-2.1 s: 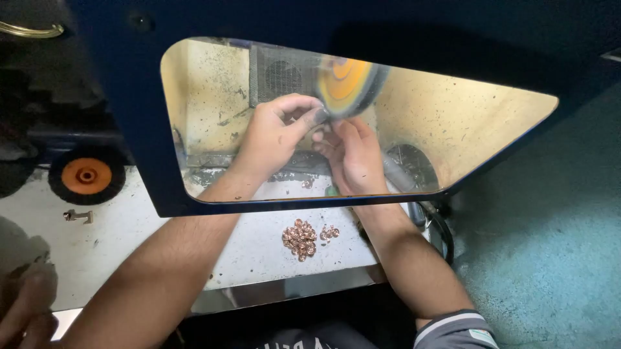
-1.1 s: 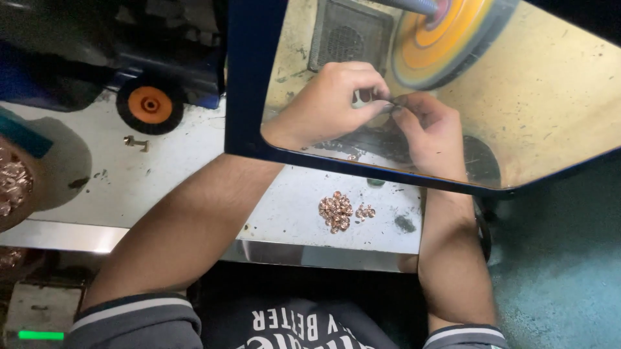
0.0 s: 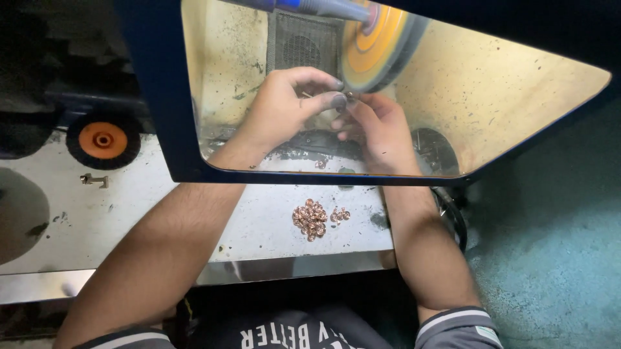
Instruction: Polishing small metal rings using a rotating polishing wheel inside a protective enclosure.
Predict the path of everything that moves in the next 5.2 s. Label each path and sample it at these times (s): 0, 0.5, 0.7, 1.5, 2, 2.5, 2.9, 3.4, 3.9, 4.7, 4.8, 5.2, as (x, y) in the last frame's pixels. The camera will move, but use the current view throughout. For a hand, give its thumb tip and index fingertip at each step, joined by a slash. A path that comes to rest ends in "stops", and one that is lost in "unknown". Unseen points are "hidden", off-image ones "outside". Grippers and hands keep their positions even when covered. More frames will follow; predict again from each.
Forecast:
small copper ring: (344, 214) (344, 214) (344, 214) (344, 214) (344, 214) (344, 214) (349, 213) (363, 197) (334, 97) (334, 102) (332, 101) (339, 95)
left hand: (344, 98)/(340, 89) (349, 93)/(348, 85) (343, 100)/(348, 96) (343, 94)/(345, 88) (347, 100)/(338, 103) (335, 86)/(326, 95) (336, 89)/(328, 98) (342, 103)/(335, 108) (329, 97)/(339, 91) (327, 91)/(343, 95) (330, 91)/(343, 92) (342, 89)/(345, 83)
right hand: (347, 101)/(340, 100) (356, 97)/(355, 102) (352, 106)/(353, 107) (349, 99)/(342, 97) (354, 112)/(345, 111) (365, 165)/(358, 164) (362, 214)/(361, 209) (374, 201)/(362, 195) (335, 103)/(332, 91) (336, 111)/(333, 105) (337, 107)/(335, 103) (347, 89)/(337, 87)

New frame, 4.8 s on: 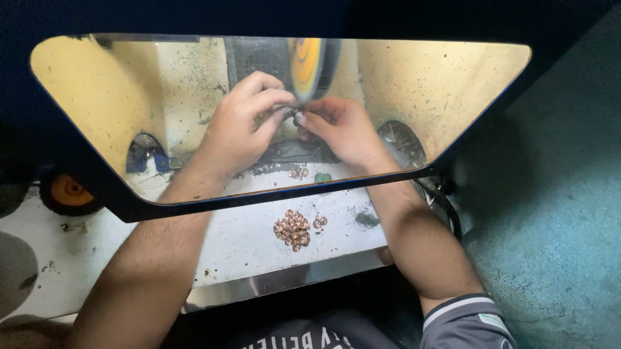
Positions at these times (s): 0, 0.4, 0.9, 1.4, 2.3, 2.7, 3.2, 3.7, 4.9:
small copper ring: (297, 111) (301, 104) (306, 107) (305, 106) (302, 109) (299, 110) (302, 109) (302, 104) (303, 125)
left hand: (284, 105)/(296, 104) (295, 101)/(295, 96) (300, 109)/(300, 109) (300, 105)/(301, 105) (295, 107)/(295, 107) (293, 113)/(296, 109) (291, 108)/(295, 102) (294, 99)/(294, 95) (293, 125)/(303, 116)
right hand: (300, 118)/(299, 113) (305, 98)/(296, 98) (308, 111)/(314, 113) (310, 106)/(313, 109) (303, 115)/(313, 114) (297, 121)/(294, 109) (306, 110)/(305, 110) (306, 102)/(302, 102) (307, 129)/(301, 122)

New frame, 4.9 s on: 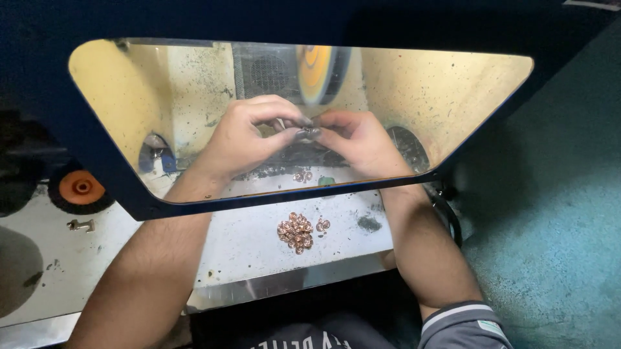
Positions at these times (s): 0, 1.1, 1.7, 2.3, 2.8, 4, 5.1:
small copper ring: (309, 130) (307, 114) (309, 111) stops
left hand: (299, 129)/(309, 121) (301, 115)/(300, 109) (300, 116)/(301, 110) (305, 110)/(307, 107) (303, 115)/(303, 108) (302, 115)/(303, 111) (313, 106)/(318, 105)
right hand: (312, 134)/(306, 127) (311, 121)/(308, 120) (312, 114)/(307, 115) (314, 108)/(305, 107) (316, 115)/(317, 111) (312, 121)/(313, 117) (312, 111)/(312, 108)

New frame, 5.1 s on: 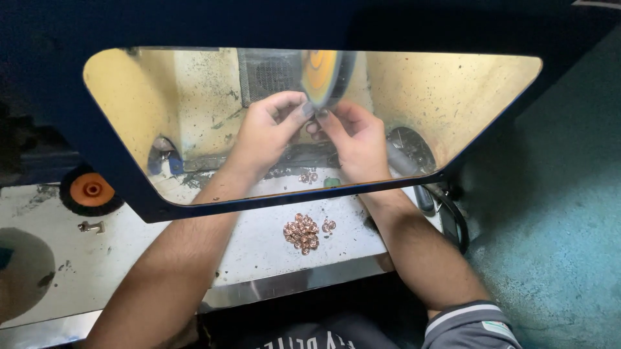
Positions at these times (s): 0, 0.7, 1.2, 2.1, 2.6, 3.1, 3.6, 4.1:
left hand: (318, 108)/(322, 107) (313, 113)/(313, 107) (320, 112)/(321, 108) (324, 112)/(324, 111) (320, 111)/(322, 108) (319, 112)/(321, 110) (307, 121)/(312, 113) (303, 115)/(304, 111)
right hand: (317, 113)/(316, 110) (319, 118)/(316, 116) (321, 112)/(318, 113) (320, 116)/(318, 118) (317, 114)/(310, 116) (321, 114)/(317, 113) (318, 123)/(316, 126) (321, 118)/(310, 120)

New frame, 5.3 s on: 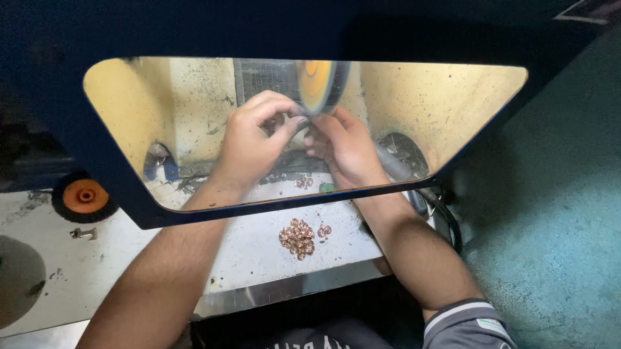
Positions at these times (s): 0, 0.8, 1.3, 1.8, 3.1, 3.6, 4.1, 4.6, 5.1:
small copper ring: (310, 118) (315, 119) (313, 123) (308, 122) (313, 117) (314, 137) hidden hidden hidden
small copper ring: hidden hidden hidden hidden hidden (324, 228) (324, 228) (329, 232) (307, 132)
left hand: (301, 117)/(304, 113) (304, 117)/(308, 116) (306, 119)/(305, 118) (301, 121)/(308, 118) (304, 113)/(307, 112) (302, 134)/(295, 130) (302, 117)/(295, 126) (302, 120)/(295, 127) (305, 136)/(304, 126)
right hand: (313, 116)/(310, 119) (315, 116)/(315, 115) (305, 130)/(315, 123) (304, 131)/(301, 126) (315, 114)/(314, 116) (312, 146)/(311, 140) (345, 191)/(342, 189) (337, 231)/(342, 226) (309, 136)/(310, 130)

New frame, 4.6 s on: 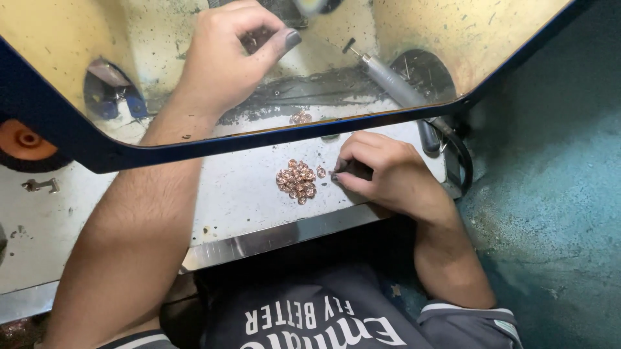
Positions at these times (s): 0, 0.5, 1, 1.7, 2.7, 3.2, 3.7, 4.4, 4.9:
small copper ring: (334, 174) (305, 46) (287, 32) (287, 24) (291, 25) (297, 36) (297, 30) (312, 24) (311, 25)
green polishing compound block: (329, 129) (329, 129) (329, 129) (302, 25) hidden hidden hidden hidden hidden
left hand: (297, 32)/(288, 43) (301, 54)/(300, 40) (277, 39)/(280, 36) (279, 30)/(279, 21) (278, 27)/(280, 4) (291, 40)/(288, 21) (287, 27)/(284, 12) (303, 31)/(302, 22) (303, 26)/(304, 17)
right hand: (341, 174)/(347, 168) (307, 54)/(307, 48) (325, 142)/(333, 100) (304, 34)/(351, 23) (290, 43)/(296, 35) (288, 48)/(301, 35) (295, 41)/(301, 35) (310, 30)/(314, 35) (312, 29)/(315, 33)

